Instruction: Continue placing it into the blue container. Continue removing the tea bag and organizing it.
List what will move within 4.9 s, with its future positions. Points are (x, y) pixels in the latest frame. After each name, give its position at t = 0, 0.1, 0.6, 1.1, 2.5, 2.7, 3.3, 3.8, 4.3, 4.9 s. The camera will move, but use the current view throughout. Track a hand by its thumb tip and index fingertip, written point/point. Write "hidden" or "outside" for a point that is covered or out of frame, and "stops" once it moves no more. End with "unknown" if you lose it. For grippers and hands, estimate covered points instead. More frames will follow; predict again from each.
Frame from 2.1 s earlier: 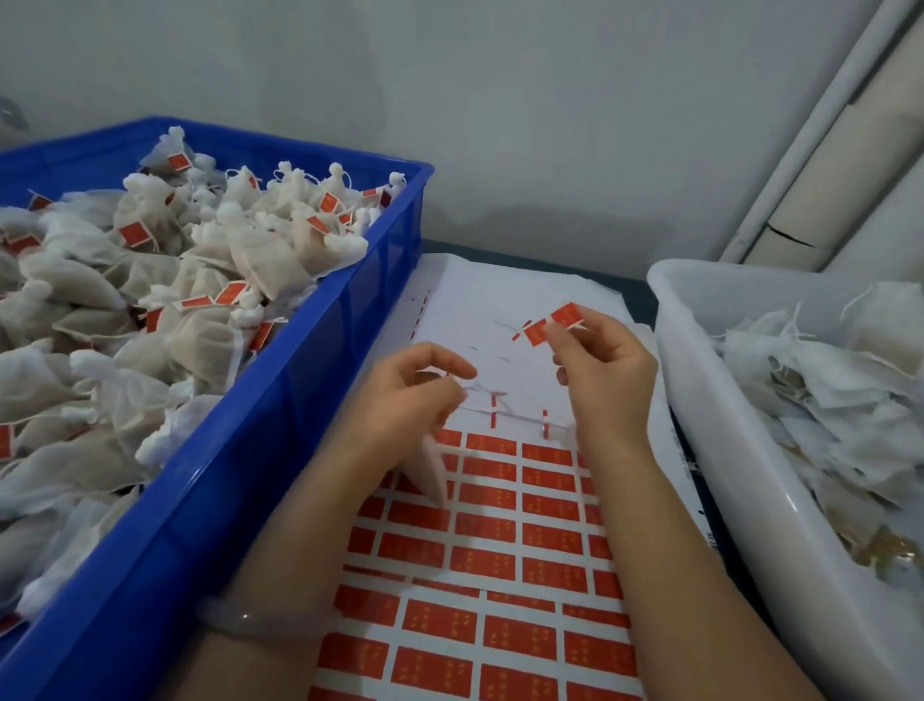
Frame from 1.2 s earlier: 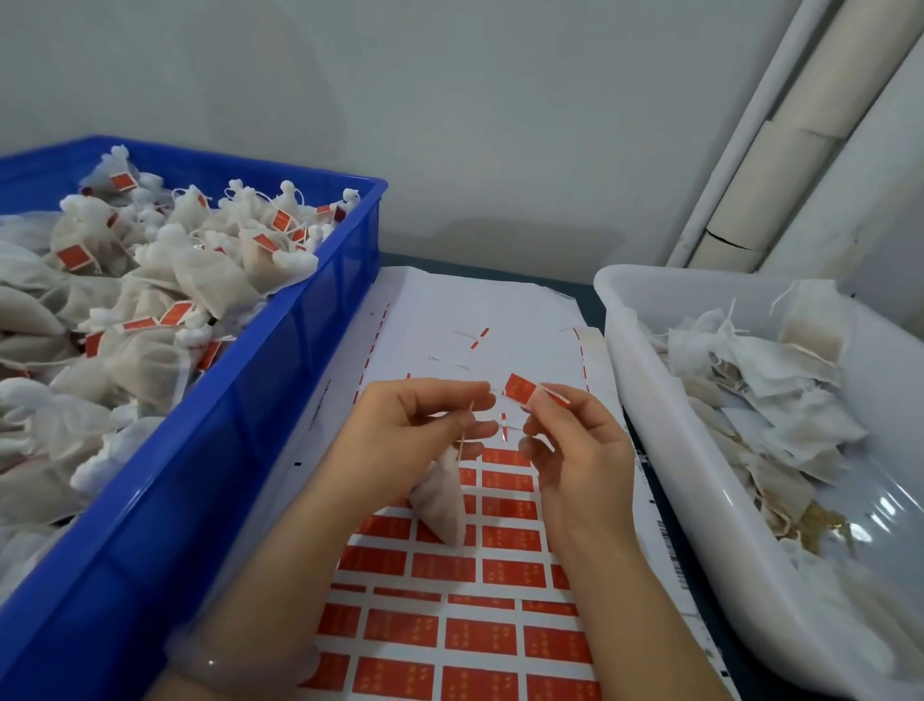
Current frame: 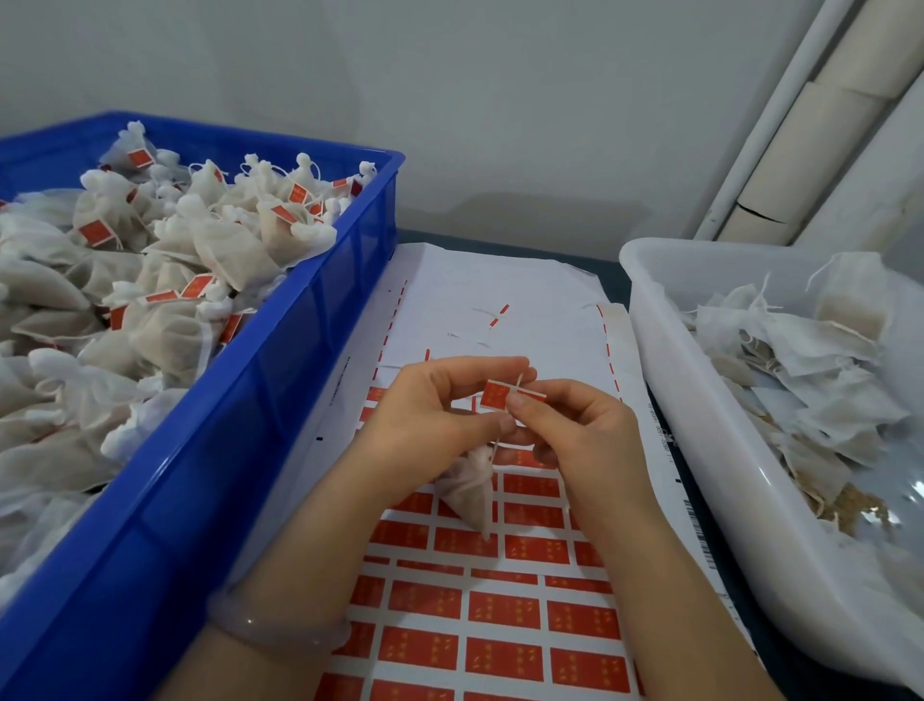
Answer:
white drawstring tea bag: (468, 487) (468, 487) (475, 481) (477, 472) (209, 267) (182, 280) stops
red sticker label: (511, 396) (511, 395) (522, 384) (521, 384) (217, 223) (194, 249) hidden hidden hidden hidden
left hand: (515, 413)/(536, 357) (518, 411)/(537, 356) (515, 378)/(514, 358) (511, 382)/(521, 363) unknown
right hand: (506, 388)/(509, 385) (511, 388)/(508, 386) (527, 382)/(521, 357) (532, 382)/(525, 376) (196, 235)/(248, 271) (162, 275)/(218, 282) (736, 413)/(735, 392) (815, 462)/(811, 431) (852, 437)/(850, 423) (818, 470)/(838, 432)

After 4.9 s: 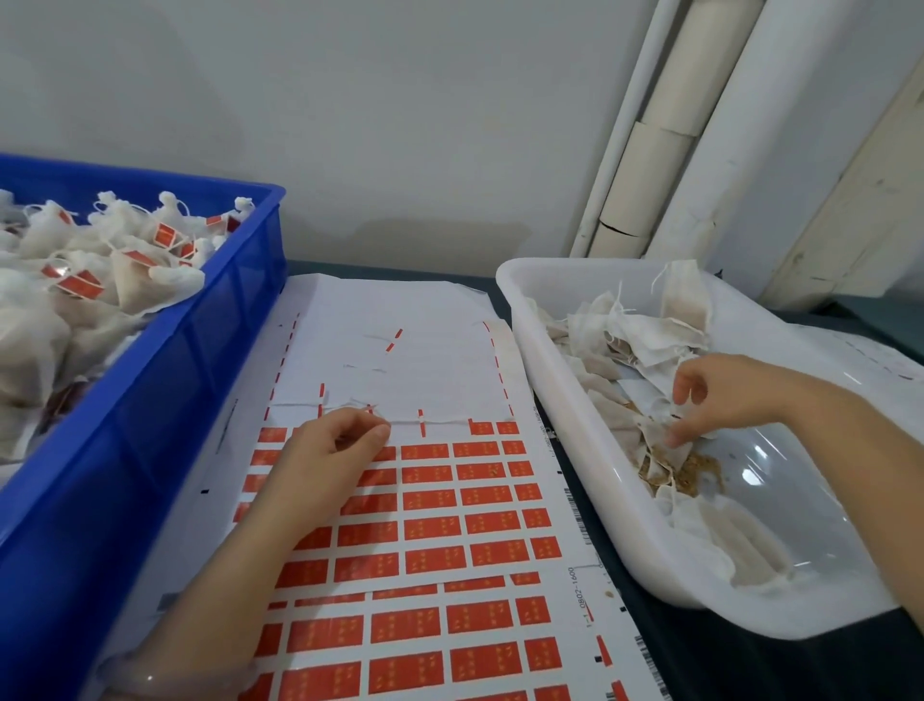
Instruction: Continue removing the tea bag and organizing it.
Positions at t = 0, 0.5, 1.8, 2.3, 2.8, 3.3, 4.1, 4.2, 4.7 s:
white drawstring tea bag: (666, 439) (701, 398) (702, 427) stops
white drawstring tea bag: (693, 532) (693, 532) (697, 537) (738, 525) (708, 515) (674, 487) (361, 436) (352, 426) (366, 471)
left hand: (385, 422)/(391, 420) (385, 422)/(388, 418) (385, 424)/(386, 421) (385, 424)/(387, 422) (384, 422)/(387, 420) (385, 422)/(386, 420) (392, 395)/(382, 364) (362, 382)/(358, 379) (402, 412)/(400, 409)
right hand: (663, 443)/(675, 409) (710, 354)/(702, 361) (656, 530)/(634, 506) (741, 470)/(725, 463) (676, 456)/(647, 452) (687, 511)/(671, 501) (361, 420)/(373, 418) (362, 407)/(360, 392) (391, 394)/(379, 401)

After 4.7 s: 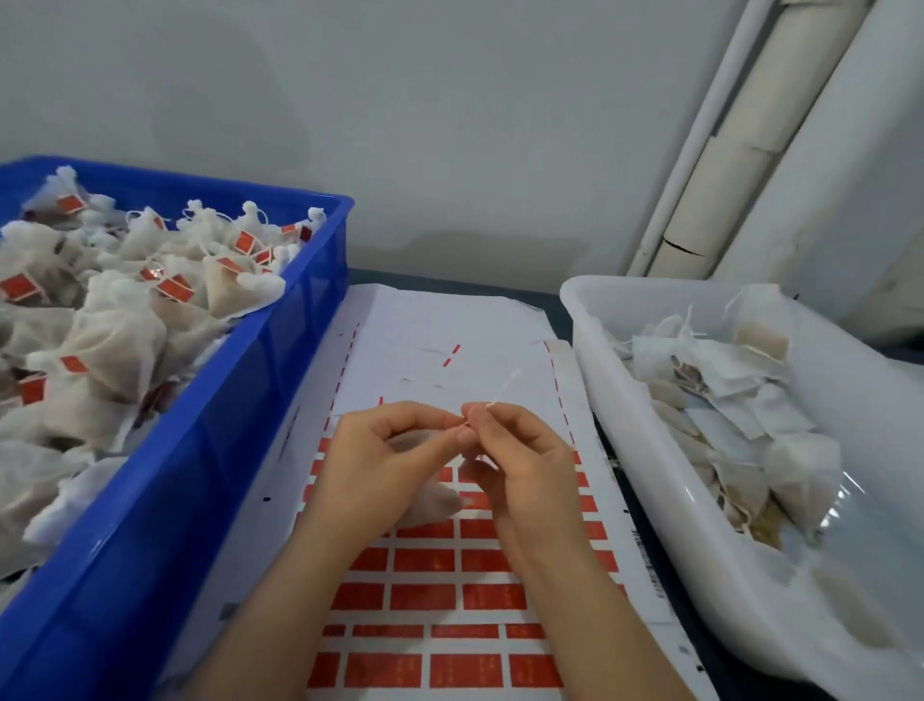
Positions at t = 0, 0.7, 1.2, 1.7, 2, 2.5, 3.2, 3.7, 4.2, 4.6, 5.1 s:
white drawstring tea bag: (429, 489) (456, 477) (468, 460) (477, 501) (466, 533) (453, 522) (456, 503) (456, 500) (449, 502) (459, 524) (465, 486)
left hand: (472, 432)/(472, 430) (465, 468)/(478, 453) (449, 432)/(460, 434) (466, 442)/(478, 446) (478, 465)/(475, 478) (465, 443)/(474, 454) (462, 436)/(468, 422) (458, 445)/(472, 466) (460, 447)/(467, 459) (482, 470)/(481, 484) (438, 473)/(438, 475)
right hand: (461, 413)/(451, 420) (461, 445)/(458, 456) (462, 432)/(459, 444) (476, 440)/(463, 448) (462, 457)/(446, 456) (452, 466)/(433, 449) (464, 441)/(461, 452) (466, 441)/(465, 445) (478, 444)/(468, 447) (484, 433)/(480, 446) (477, 421)/(470, 441)

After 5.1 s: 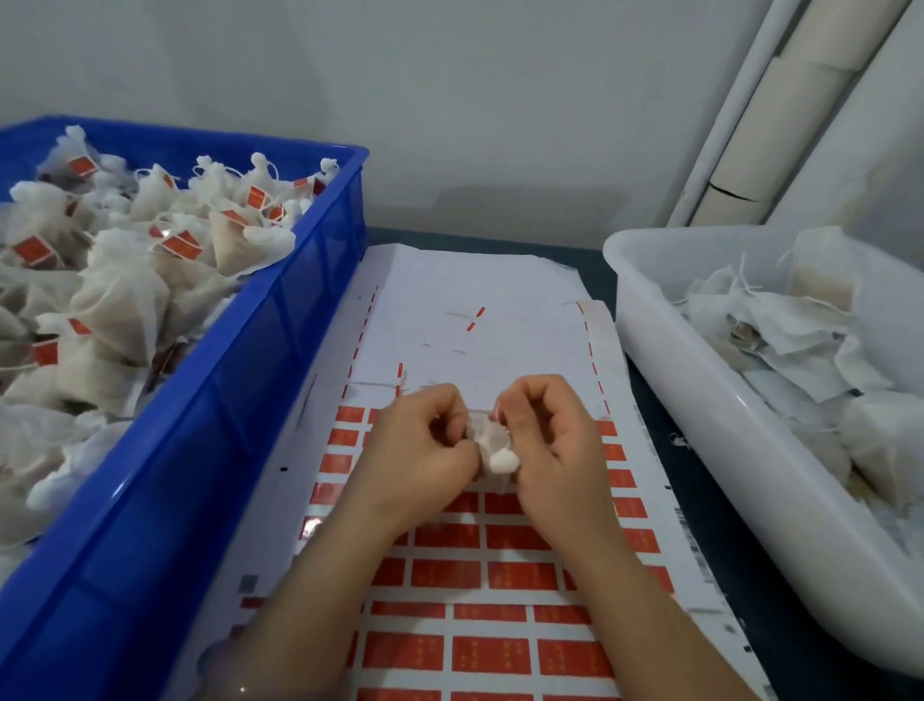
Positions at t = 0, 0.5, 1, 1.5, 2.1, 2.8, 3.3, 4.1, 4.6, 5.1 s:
white drawstring tea bag: (492, 452) (490, 478) (498, 473) (487, 475) (438, 446) (506, 476) hidden hidden hidden (468, 466)
red sticker label: hidden hidden hidden hidden (576, 421) (576, 421) (568, 426) (580, 424) (617, 381) (527, 375)
left hand: (464, 438)/(463, 440) (526, 446)/(510, 444) (494, 429)/(501, 457) (485, 424)/(494, 452) (433, 383)/(450, 388) (561, 418)/(568, 399) (564, 443)/(563, 420) (565, 443)/(563, 421) (565, 446)/(563, 419) (504, 363)/(521, 371)
right hand: (505, 383)/(498, 405) (523, 387)/(515, 405) (533, 380)/(523, 396) (550, 383)/(546, 405) (583, 407)/(568, 371) (572, 405)/(557, 402) (561, 416)/(551, 416) (561, 419)/(551, 419) (617, 348)/(612, 358) (524, 358)/(521, 345)

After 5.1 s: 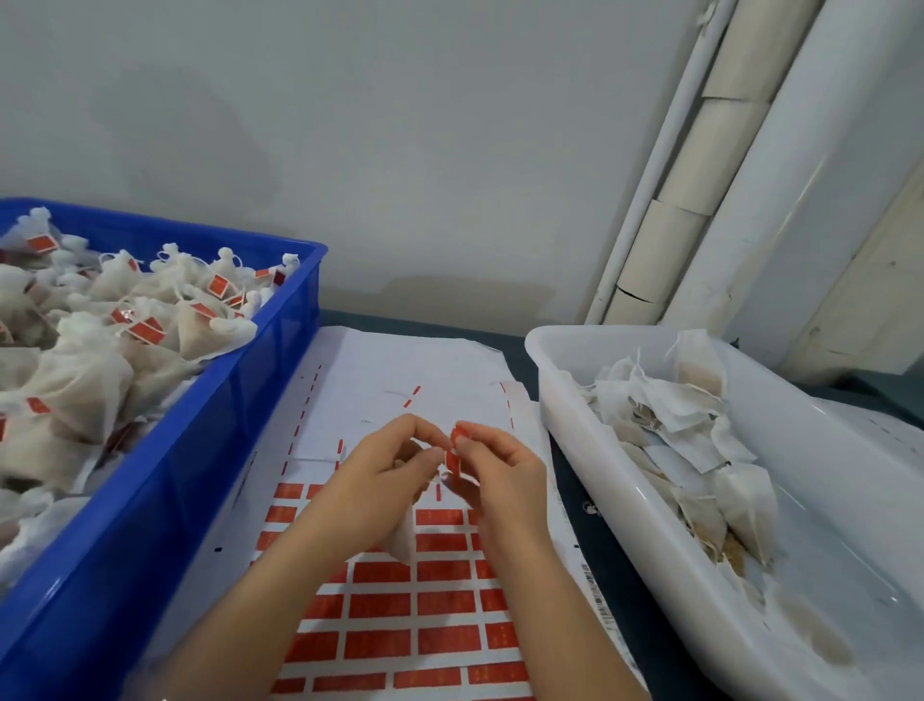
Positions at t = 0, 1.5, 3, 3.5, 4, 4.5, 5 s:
white drawstring tea bag: (400, 536) (389, 537) (413, 569) (408, 580) (406, 554) stops
red sticker label: (455, 451) (442, 474) (390, 516) (383, 540) (423, 477) stops
left hand: (435, 441)/(449, 448) (400, 464)/(392, 431) (406, 481)/(404, 499) (405, 476)/(424, 456) (435, 489)/(442, 444) stops
right hand: (453, 436)/(451, 425) (449, 466)/(433, 475) (398, 500)/(396, 503) (394, 522)/(388, 527) (433, 483)/(416, 475) (430, 484)/(416, 483) (425, 467)/(428, 478)

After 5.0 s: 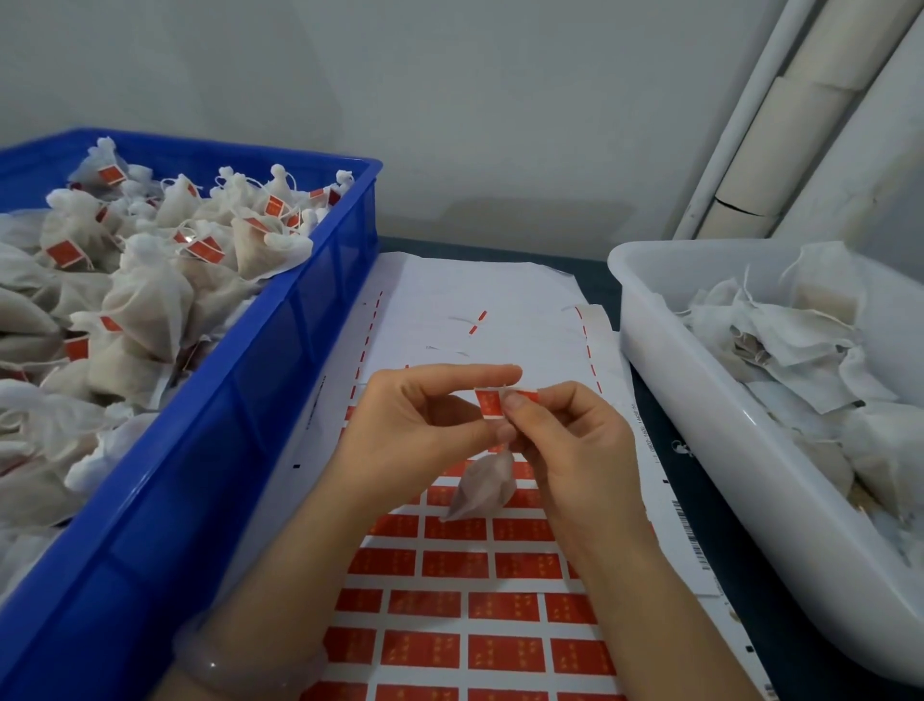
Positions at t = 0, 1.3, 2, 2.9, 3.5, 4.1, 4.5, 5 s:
red sticker label: (504, 402) (506, 388) (504, 381) (507, 385) (498, 387) (490, 392) (488, 411) (493, 413)
left hand: (515, 423)/(526, 369) (487, 383)/(496, 368) (497, 391)/(500, 360) (497, 393)/(500, 364) (491, 389)/(495, 368) (490, 396)/(471, 343) (504, 411)/(473, 360) (498, 415)/(481, 371)
right hand: (500, 394)/(504, 405) (514, 393)/(506, 383) (527, 390)/(516, 365) (525, 391)/(513, 380) (511, 394)/(519, 367) (492, 394)/(488, 395) (486, 404)/(485, 404) (500, 393)/(487, 402)

